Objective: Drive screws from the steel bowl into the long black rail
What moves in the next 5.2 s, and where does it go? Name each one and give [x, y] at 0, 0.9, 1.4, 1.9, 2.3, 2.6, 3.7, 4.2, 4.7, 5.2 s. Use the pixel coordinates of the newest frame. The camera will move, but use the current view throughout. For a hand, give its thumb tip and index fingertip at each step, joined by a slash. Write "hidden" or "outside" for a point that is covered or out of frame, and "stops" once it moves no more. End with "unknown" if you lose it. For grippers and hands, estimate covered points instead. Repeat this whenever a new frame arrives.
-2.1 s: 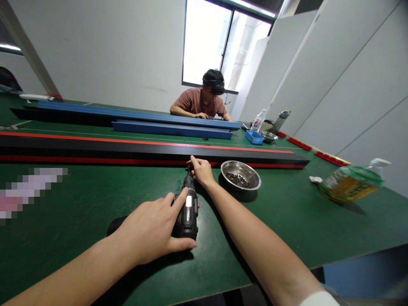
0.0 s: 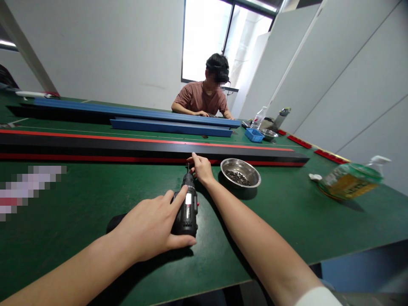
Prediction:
left hand: [193, 236]/[189, 187] [193, 236]/[189, 188] [193, 236]/[189, 187] [193, 236]/[189, 187] [193, 236]/[189, 188] [193, 236]/[189, 187] [193, 235]/[189, 188] [193, 235]/[189, 188] [193, 235]/[189, 188] [194, 227]/[190, 184]

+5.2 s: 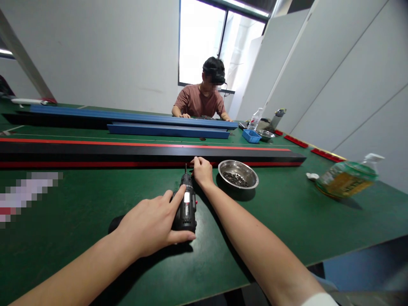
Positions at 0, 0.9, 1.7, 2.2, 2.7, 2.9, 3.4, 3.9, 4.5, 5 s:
small dark screw: hidden hidden hidden hidden hidden hidden hidden [231, 159] [229, 157] [189, 163]
right hand: [196, 158]/[190, 164] [222, 159]/[221, 165] [228, 185]/[229, 184] [230, 179]/[228, 179] [229, 172]/[227, 172] [229, 170]/[227, 171] [228, 169]/[227, 170] [232, 161]/[232, 162] [230, 157]/[229, 160] [190, 163]/[190, 165]

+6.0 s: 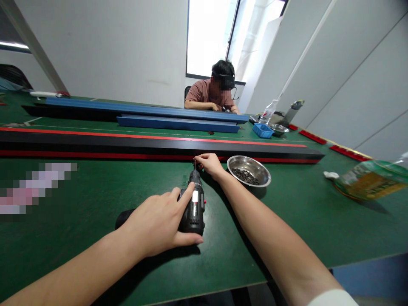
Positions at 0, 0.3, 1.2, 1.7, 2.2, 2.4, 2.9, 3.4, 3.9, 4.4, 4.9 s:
left hand: [201, 236]/[196, 184] [201, 235]/[196, 184] [202, 227]/[196, 181] [202, 224]/[196, 179] [202, 224]/[195, 179] [202, 224]/[195, 179] [200, 227]/[194, 181] stops
right hand: [195, 158]/[192, 161] [196, 158]/[192, 162] [199, 154]/[196, 158] [199, 156]/[195, 158] [197, 157]/[194, 160] [197, 157]/[194, 160] [208, 157]/[203, 157] [245, 162]/[243, 166] [243, 166]/[241, 171] [236, 164]/[237, 175] [235, 160]/[233, 168]

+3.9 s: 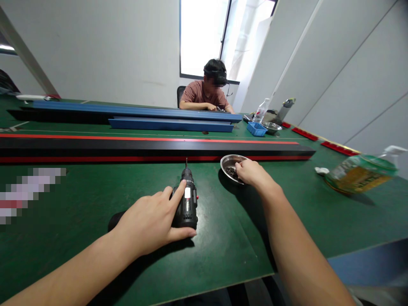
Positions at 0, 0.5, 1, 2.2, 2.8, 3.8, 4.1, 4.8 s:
left hand: [194, 227]/[188, 181] [194, 229]/[189, 182] [193, 229]/[189, 183] [194, 229]/[189, 183] [194, 237]/[189, 187] stops
right hand: [237, 165]/[236, 170] [230, 163]/[231, 174] [229, 159]/[227, 167] [234, 145]/[229, 157] [198, 149]/[194, 155] [196, 151]/[193, 152] [194, 152]/[187, 160] [192, 153]/[187, 161]

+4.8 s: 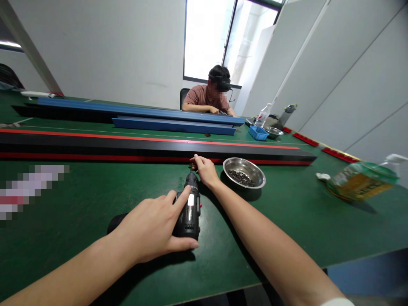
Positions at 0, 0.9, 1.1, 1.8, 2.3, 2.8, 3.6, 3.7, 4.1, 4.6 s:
black cordless drill: [189, 212] [188, 211] [188, 211] [188, 212] [190, 208] [190, 208] [190, 203] stops
left hand: [195, 239]/[191, 188] [195, 240]/[191, 189] [196, 239]/[191, 188] [195, 240]/[190, 189] [198, 235]/[191, 186] [198, 236]/[192, 186] [199, 225]/[192, 181] [198, 225]/[191, 181] [198, 230]/[192, 181] [197, 229]/[191, 183]

